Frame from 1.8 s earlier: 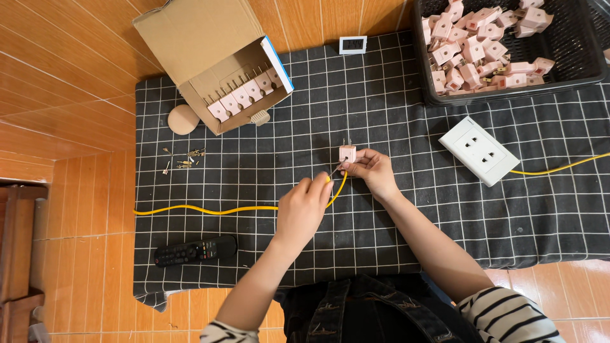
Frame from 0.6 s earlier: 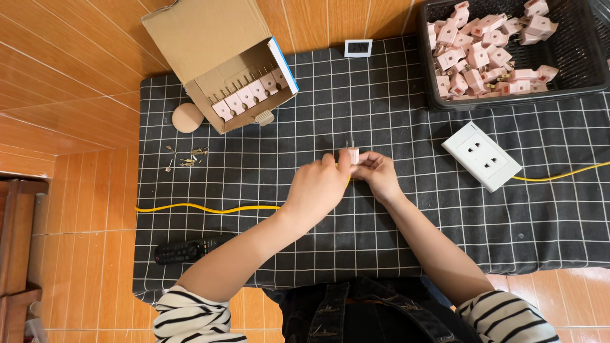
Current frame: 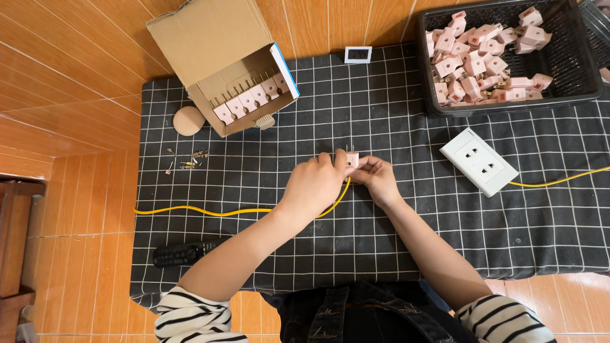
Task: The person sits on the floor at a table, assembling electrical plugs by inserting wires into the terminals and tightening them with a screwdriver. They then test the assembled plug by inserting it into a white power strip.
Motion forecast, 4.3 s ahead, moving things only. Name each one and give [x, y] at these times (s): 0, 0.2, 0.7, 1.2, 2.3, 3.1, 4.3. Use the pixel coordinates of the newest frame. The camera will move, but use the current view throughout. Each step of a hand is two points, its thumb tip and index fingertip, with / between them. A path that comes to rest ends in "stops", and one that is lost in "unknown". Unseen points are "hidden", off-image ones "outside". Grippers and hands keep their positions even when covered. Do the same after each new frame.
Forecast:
pink plug with yellow cord: [352, 160] [352, 159] [353, 161] [352, 159] [351, 159] [360, 165] [386, 177]
yellow-handled screwdriver: hidden hidden hidden hidden hidden [326, 200] [295, 160]
left hand: [342, 167]/[338, 158] [353, 174]/[351, 174] [346, 170]/[344, 157] [355, 171]/[354, 171] [356, 164]/[340, 145] [320, 196]/[340, 195] [373, 224]/[382, 219]
right hand: [346, 170]/[351, 165] [348, 171]/[352, 164] [348, 172]/[352, 165] [348, 171]/[352, 162] [347, 172]/[351, 164] [351, 175]/[361, 164] [385, 179]/[385, 175]

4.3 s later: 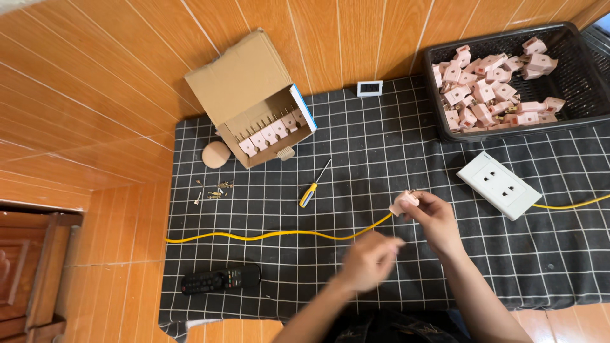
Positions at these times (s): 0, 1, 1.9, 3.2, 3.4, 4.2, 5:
pink plug with yellow cord: [404, 202] [371, 214] [372, 178] [368, 183] stops
white power strip with yellow cord: [498, 186] [500, 186] [382, 182] stops
left hand: [394, 249]/[403, 244] [362, 222]/[361, 207] [375, 182]/[375, 169] [372, 200]/[364, 170] [372, 200]/[363, 169] [372, 199]/[362, 166] [373, 200]/[362, 171]
right hand: [403, 204]/[403, 200] [479, 206]/[521, 172] [378, 204]/[380, 163] [383, 204]/[388, 159] [383, 205]/[389, 159] [382, 204]/[389, 156] [382, 204]/[381, 166]

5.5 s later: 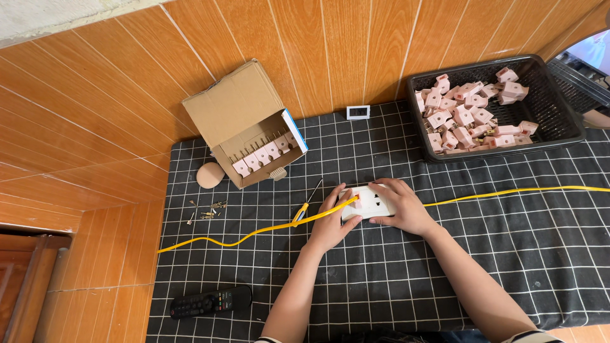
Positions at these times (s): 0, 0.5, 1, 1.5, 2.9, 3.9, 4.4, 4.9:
right hand: [371, 222]/[370, 185] [371, 222]/[370, 186] [371, 222]/[370, 185] [369, 223]/[371, 184] [369, 225]/[373, 179] [372, 222]/[378, 173] [372, 222]/[376, 175] [371, 223]/[373, 179]

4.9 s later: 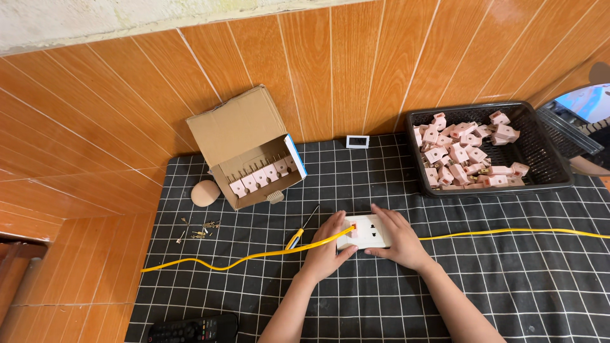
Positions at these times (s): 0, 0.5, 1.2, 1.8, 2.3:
pink plug with yellow cord: [353, 231] [353, 231] [368, 226] stops
left hand: [357, 248]/[345, 213] [356, 248]/[348, 219] [372, 230]/[371, 222] [363, 247]/[353, 213] [360, 253]/[351, 211]
right hand: [366, 253]/[370, 208] [365, 253]/[366, 214] [367, 252]/[380, 198] [366, 252]/[377, 200] [365, 253]/[374, 202]

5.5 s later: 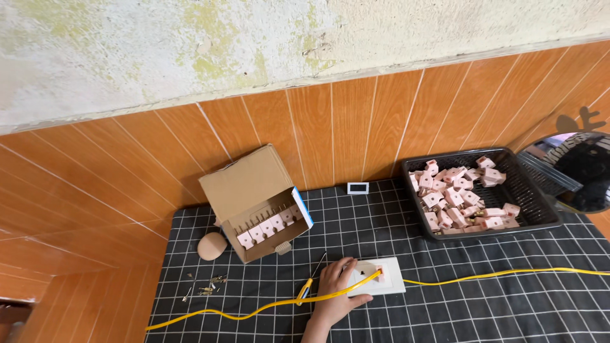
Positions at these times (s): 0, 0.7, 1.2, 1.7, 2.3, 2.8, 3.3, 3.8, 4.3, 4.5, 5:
white power strip with yellow cord: [373, 277] [377, 297] [393, 284] [377, 288] stops
left hand: [372, 298]/[357, 261] [375, 320]/[363, 280] [393, 311]/[378, 271] [377, 314]/[359, 267] [379, 313]/[358, 265] [380, 315]/[359, 266] [382, 315]/[363, 273] [382, 316]/[363, 274] [381, 315]/[361, 271] stops

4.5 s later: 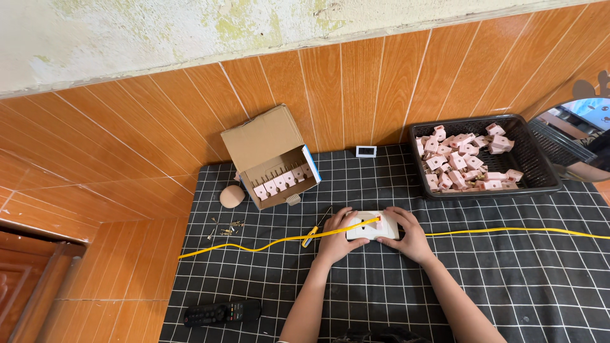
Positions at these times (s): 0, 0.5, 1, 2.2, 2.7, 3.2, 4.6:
pink plug with yellow cord: [377, 222] [377, 222] [377, 222] [390, 224] [377, 226] [370, 226] [365, 228]
yellow-handled screwdriver: [315, 230] [315, 230] [315, 230] [315, 230] [324, 225] [347, 240] [355, 232]
white power strip with yellow cord: [371, 226] [371, 226] [371, 225] [411, 204] stops
left hand: [369, 242]/[356, 210] [368, 241]/[356, 206] [376, 239]/[367, 210] [368, 262]/[372, 251] [313, 239]/[316, 223] [346, 252]/[348, 242] [362, 241]/[354, 242]
right hand: [378, 239]/[384, 210] [378, 239]/[383, 209] [377, 240]/[381, 209] [381, 228]/[370, 221] [370, 234]/[362, 224] [367, 236]/[359, 222] [363, 238]/[359, 234]

